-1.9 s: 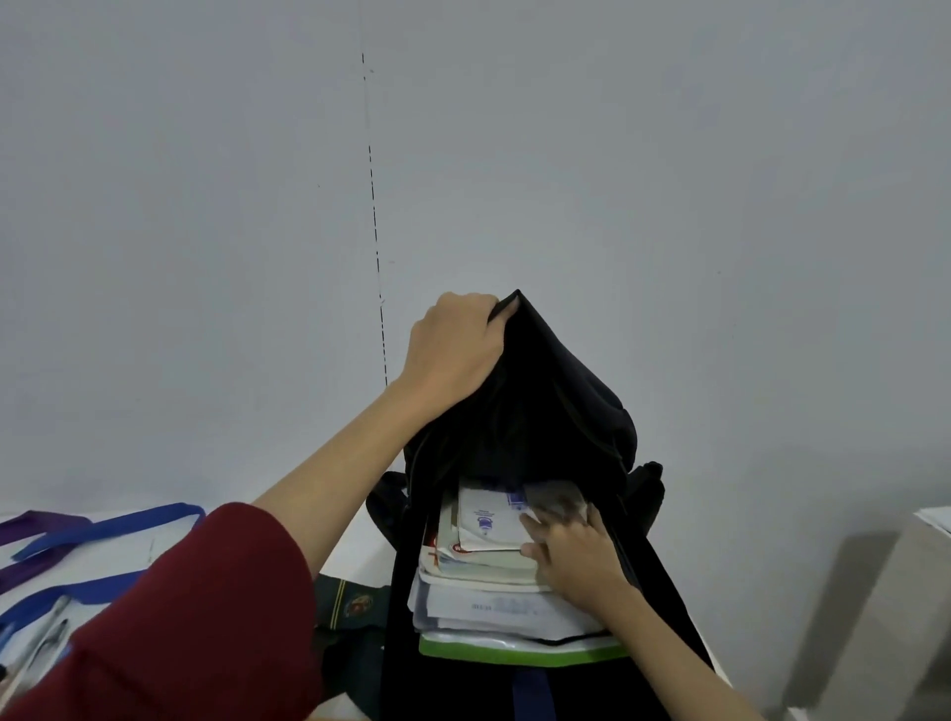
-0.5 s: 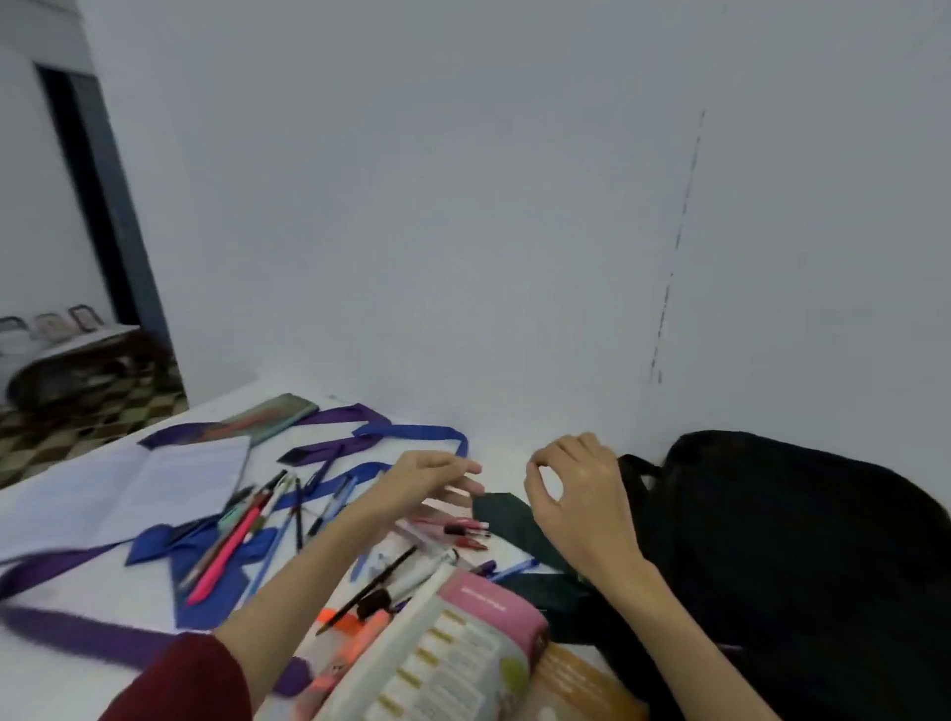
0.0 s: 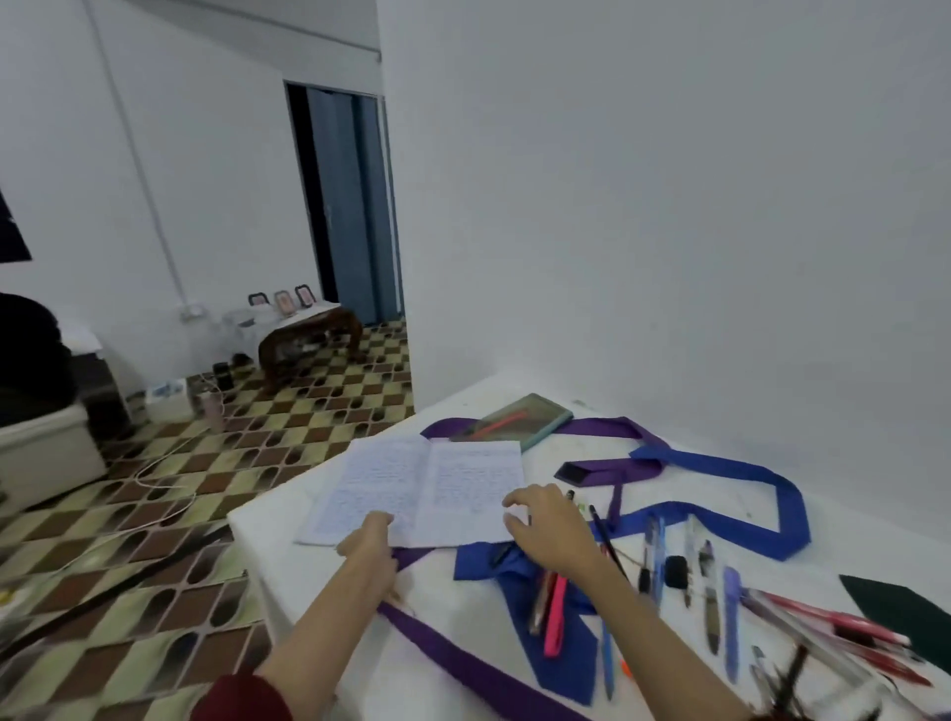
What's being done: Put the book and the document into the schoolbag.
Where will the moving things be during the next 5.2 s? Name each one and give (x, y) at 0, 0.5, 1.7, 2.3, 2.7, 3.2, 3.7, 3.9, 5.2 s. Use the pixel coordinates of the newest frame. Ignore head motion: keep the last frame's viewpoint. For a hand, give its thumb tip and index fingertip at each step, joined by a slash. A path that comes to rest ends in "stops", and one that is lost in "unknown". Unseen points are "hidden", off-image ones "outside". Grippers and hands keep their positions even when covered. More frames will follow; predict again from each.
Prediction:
brown exercise book: (419, 491) (388, 461) (421, 445) (480, 383) (696, 403) hidden hidden hidden hidden
left hand: (398, 522)/(374, 532) (423, 494)/(424, 478) (429, 436)/(445, 457) (482, 395)/(492, 396) (688, 430)/(704, 422) outside unknown
right hand: (509, 506)/(502, 495) (493, 491)/(494, 516) (486, 406)/(470, 436) (534, 420)/(546, 420) (783, 437)/(786, 429) unknown

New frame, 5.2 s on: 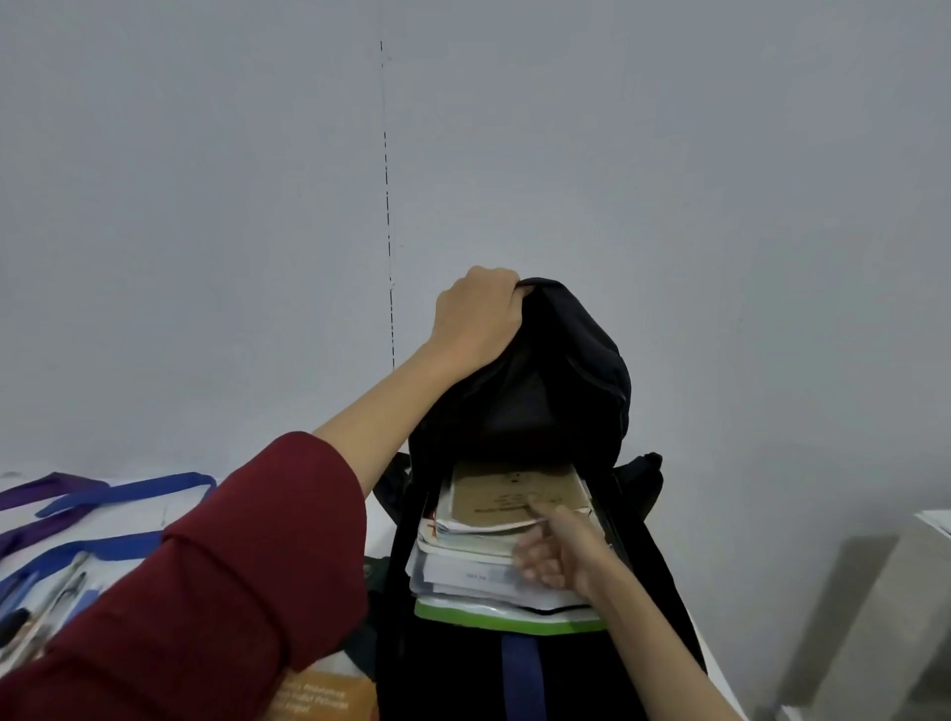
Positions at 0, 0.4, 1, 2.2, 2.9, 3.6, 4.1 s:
black backpack: (528, 513) (524, 509) (518, 494) (467, 618) stops
Matematik textbook: (319, 696) (319, 696) (319, 696) outside outside (314, 671) (319, 639)
left hand: (515, 273)/(503, 304) (523, 275)/(507, 305) (506, 278)/(494, 305) (140, 655)/(143, 632) outside/(258, 715) (201, 594)/(223, 569) (186, 684)/(207, 644)
right hand: (527, 505)/(518, 543) (513, 510)/(511, 483) (491, 496)/(486, 483) (228, 671)/outside outside (265, 602)/(291, 582) (222, 644)/(270, 605)

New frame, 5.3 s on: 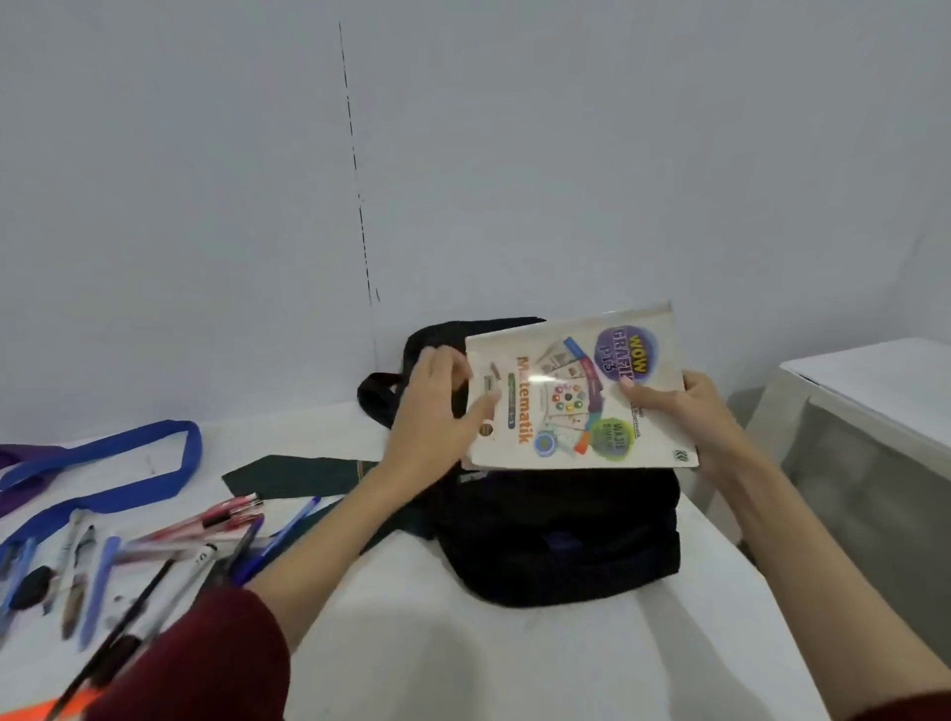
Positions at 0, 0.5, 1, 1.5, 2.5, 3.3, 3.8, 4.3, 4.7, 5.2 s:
black backpack: (550, 491) (551, 468) (566, 425) (575, 387) (556, 354) (547, 452) (533, 444) (525, 427) (534, 429) (552, 454)
Matematik textbook: (576, 394) (627, 360) (602, 392) (526, 381) (503, 375) hidden hidden hidden hidden hidden
left hand: (498, 387)/(473, 376) (439, 411)/(439, 438) (488, 206)/(490, 227) (546, 182)/(526, 212) (537, 161)/(518, 196) (551, 514)/(536, 509) (566, 332)/(572, 338) (554, 345)/(571, 336) (550, 347)/(559, 344) (609, 387)/(619, 386)
right hand: (615, 386)/(617, 379) (670, 354)/(653, 346) (634, 387)/(622, 385) (506, 393)/(530, 430) (503, 379)/(505, 379) (646, 415)/(644, 413) (587, 374)/(571, 371) (607, 363)/(605, 364) (611, 352)/(615, 356) (650, 406)/(663, 406)

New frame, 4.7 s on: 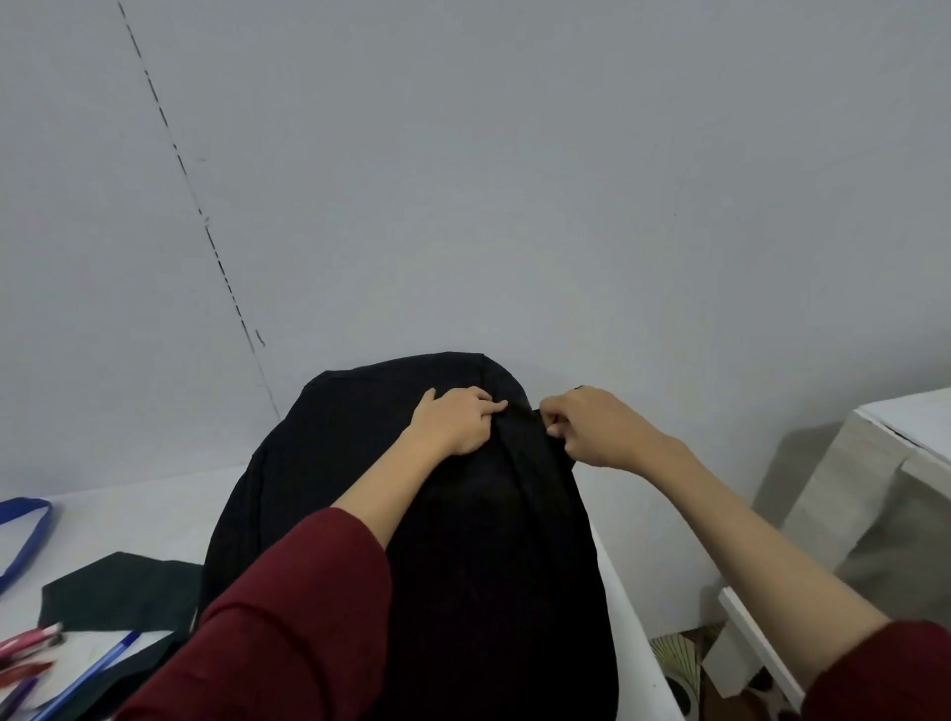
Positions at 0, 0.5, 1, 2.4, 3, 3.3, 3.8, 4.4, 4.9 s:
black backpack: (438, 543) (420, 624) (389, 641) (362, 710) (367, 708) (363, 679) (358, 639) (357, 641) (353, 647)
left hand: (485, 410)/(506, 399) (540, 496)/(565, 486) (542, 621)/(583, 631) outside outside (166, 590)/(153, 608) (208, 512)/(201, 526) (216, 590)/(198, 628) (209, 703)/outside
right hand: (564, 424)/(564, 436) (589, 550)/(600, 567) outside outside/(439, 695) outside outside outside (191, 678)/(233, 621) (227, 687)/(213, 692)

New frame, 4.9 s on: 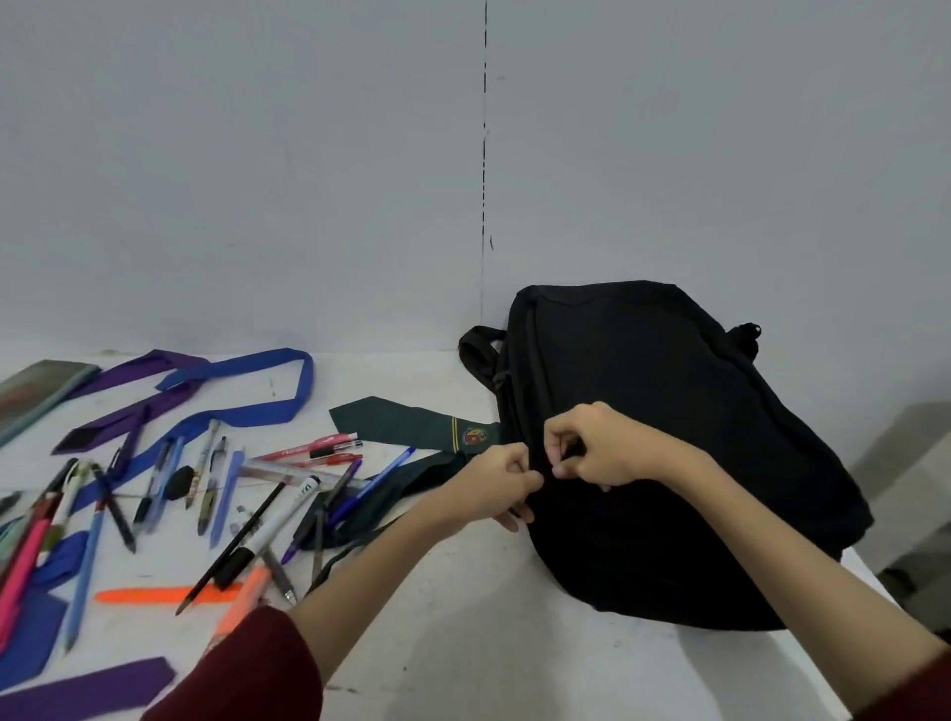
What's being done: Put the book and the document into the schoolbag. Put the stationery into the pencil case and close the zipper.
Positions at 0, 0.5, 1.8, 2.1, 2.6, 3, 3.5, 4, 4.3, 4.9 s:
black backpack: (669, 446) (645, 452) (635, 446) (636, 449) (359, 361) stops
mesh pencil case with teal zipper: (37, 394) (37, 394) (37, 394) (37, 394) (37, 394) (37, 394) outside outside outside outside
dark grey pen: outside outside outside outside outside outside outside outside outside (6, 509)
left hand: (541, 475)/(526, 477) (524, 437)/(516, 460) (501, 405)/(525, 392) (478, 381)/(494, 377) (216, 434)/(236, 426) outside outside outside outside outside
right hand: (552, 467)/(559, 463) (539, 323)/(543, 328) (597, 268)/(582, 259) (529, 318)/(530, 307) (208, 416)/(229, 422) (75, 451)/(68, 461) (15, 440)/(16, 443) outside outside outside/(14, 505)

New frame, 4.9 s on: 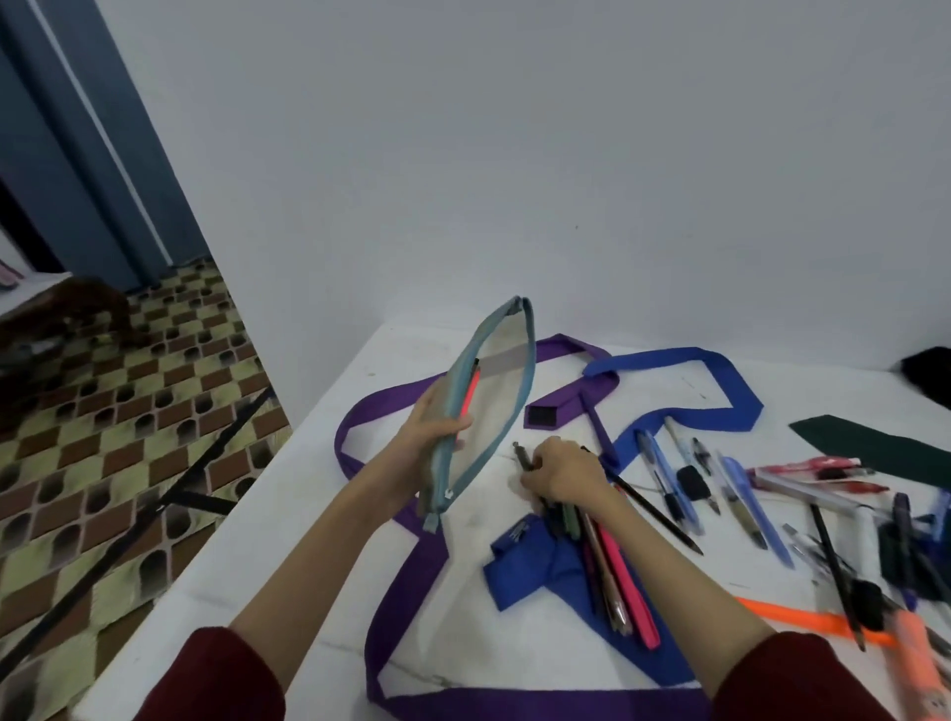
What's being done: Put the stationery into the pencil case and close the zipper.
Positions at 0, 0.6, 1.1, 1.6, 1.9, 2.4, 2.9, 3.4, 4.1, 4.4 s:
mesh pencil case with teal zipper: (478, 409) (521, 394) (508, 408) (504, 389) (502, 382) (489, 383) (495, 391) stops
dark grey pen: (533, 479) (517, 402) (501, 428) (496, 407) (500, 382) (493, 393) (486, 403) stops
black marker with mint cap: (569, 513) (569, 513) (569, 491) (613, 319) (515, 370) (490, 409) stops
red and purple pen: (593, 572) (593, 572) (593, 572) (593, 572) (593, 572) (594, 526) (565, 351) (511, 372) (482, 376) (483, 375)
left hand: (473, 425)/(469, 391) (521, 402)/(521, 382) (496, 412)/(500, 399) (485, 392)/(505, 381) (492, 380)/(510, 373) (474, 396)/(493, 382) stops
right hand: (525, 474)/(540, 475) (519, 361)/(542, 385) (562, 469)/(576, 467) (615, 308)/(607, 322) (507, 354)/(518, 375) (566, 466)/(585, 472) (580, 316)/(577, 319) (532, 322)/(524, 332) (574, 491)/(600, 483) (567, 490)/(585, 489)

